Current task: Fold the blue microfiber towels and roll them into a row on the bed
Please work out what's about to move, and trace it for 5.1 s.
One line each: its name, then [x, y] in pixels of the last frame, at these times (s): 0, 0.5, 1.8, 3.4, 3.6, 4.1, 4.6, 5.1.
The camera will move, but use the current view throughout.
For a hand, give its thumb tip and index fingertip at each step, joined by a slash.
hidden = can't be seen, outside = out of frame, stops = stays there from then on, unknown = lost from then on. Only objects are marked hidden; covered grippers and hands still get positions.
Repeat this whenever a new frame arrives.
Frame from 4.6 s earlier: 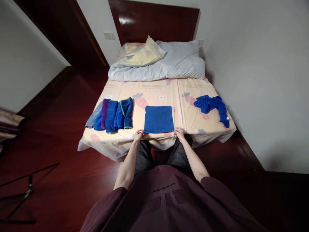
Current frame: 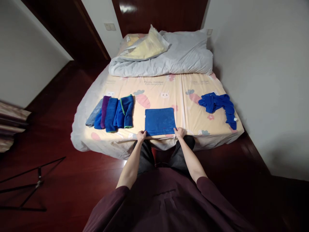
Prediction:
left hand: [146, 131]/[146, 133] [146, 131]/[144, 132] [147, 135]/[152, 130] [145, 132]/[146, 131] [145, 132]/[145, 131] [145, 132]/[146, 131] [154, 135]/[157, 130] [155, 136]/[159, 130]
right hand: [174, 129]/[175, 130] [173, 128]/[175, 131] [173, 130]/[171, 130] [174, 129]/[174, 128] [174, 129]/[174, 128] [173, 128]/[174, 128] [166, 132]/[163, 129] [165, 135]/[162, 130]

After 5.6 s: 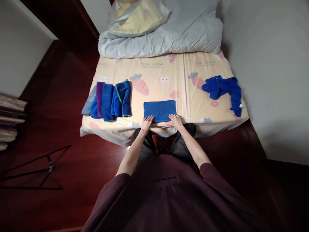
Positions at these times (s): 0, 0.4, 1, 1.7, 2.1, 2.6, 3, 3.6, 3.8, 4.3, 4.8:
blue square microfiber towel: [160, 111] [160, 112] [160, 112] [160, 114] [160, 115] stops
left hand: [150, 122]/[155, 117] [147, 123]/[151, 119] [143, 122]/[146, 118] [144, 121]/[145, 120] stops
right hand: [172, 120]/[167, 117] [175, 121]/[169, 119] [175, 120]/[172, 117] [174, 119]/[173, 116] [173, 118]/[175, 118] [173, 117]/[177, 120] [174, 119]/[176, 120] [174, 119]/[177, 120] [175, 120]/[175, 117] [171, 125]/[169, 119] [173, 122]/[170, 117]

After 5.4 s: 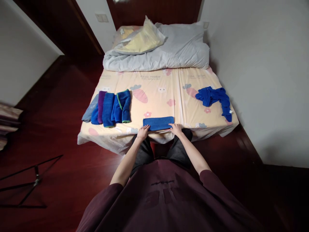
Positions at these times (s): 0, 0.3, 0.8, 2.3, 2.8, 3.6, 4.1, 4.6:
right hand: [171, 128]/[168, 124] [171, 127]/[169, 124] [170, 124]/[170, 123] [171, 120]/[171, 120] [171, 119]/[172, 120] [170, 120]/[166, 118] [167, 120]/[164, 119] [167, 120]/[164, 118]

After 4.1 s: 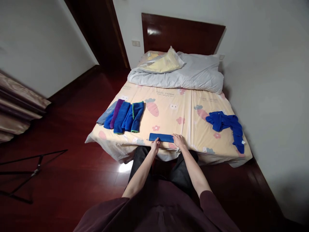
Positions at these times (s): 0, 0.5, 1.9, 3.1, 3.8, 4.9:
blue square microfiber towel: [162, 138] [163, 135] [143, 126] [142, 125] [144, 120] [145, 119]
left hand: [158, 137]/[156, 138] [158, 128]/[156, 127] [142, 124]/[141, 119] [140, 124]/[139, 120] [138, 125]/[131, 112] [151, 123]/[153, 118]
right hand: [173, 138]/[170, 136] [174, 139]/[172, 135] [143, 130]/[143, 125] [142, 129]/[142, 125] [141, 132]/[148, 120] [205, 159]/[204, 157]

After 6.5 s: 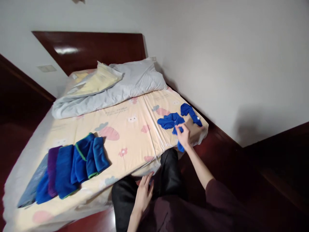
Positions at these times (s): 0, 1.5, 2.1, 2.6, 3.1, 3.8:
bright blue microfiber towel: [180, 137] [153, 175] [148, 183] [142, 198] [150, 183] [142, 197]
left hand: [151, 181]/[153, 171] [158, 188]/[158, 183] [138, 195]/[139, 187] [127, 207]/[129, 203] [147, 199]/[154, 191] [122, 203]/[128, 195]
right hand: [177, 126]/[176, 129] [162, 125]/[160, 124] [161, 174]/[161, 173] [153, 191]/[158, 196] [144, 207]/[152, 208] [148, 207]/[153, 208]

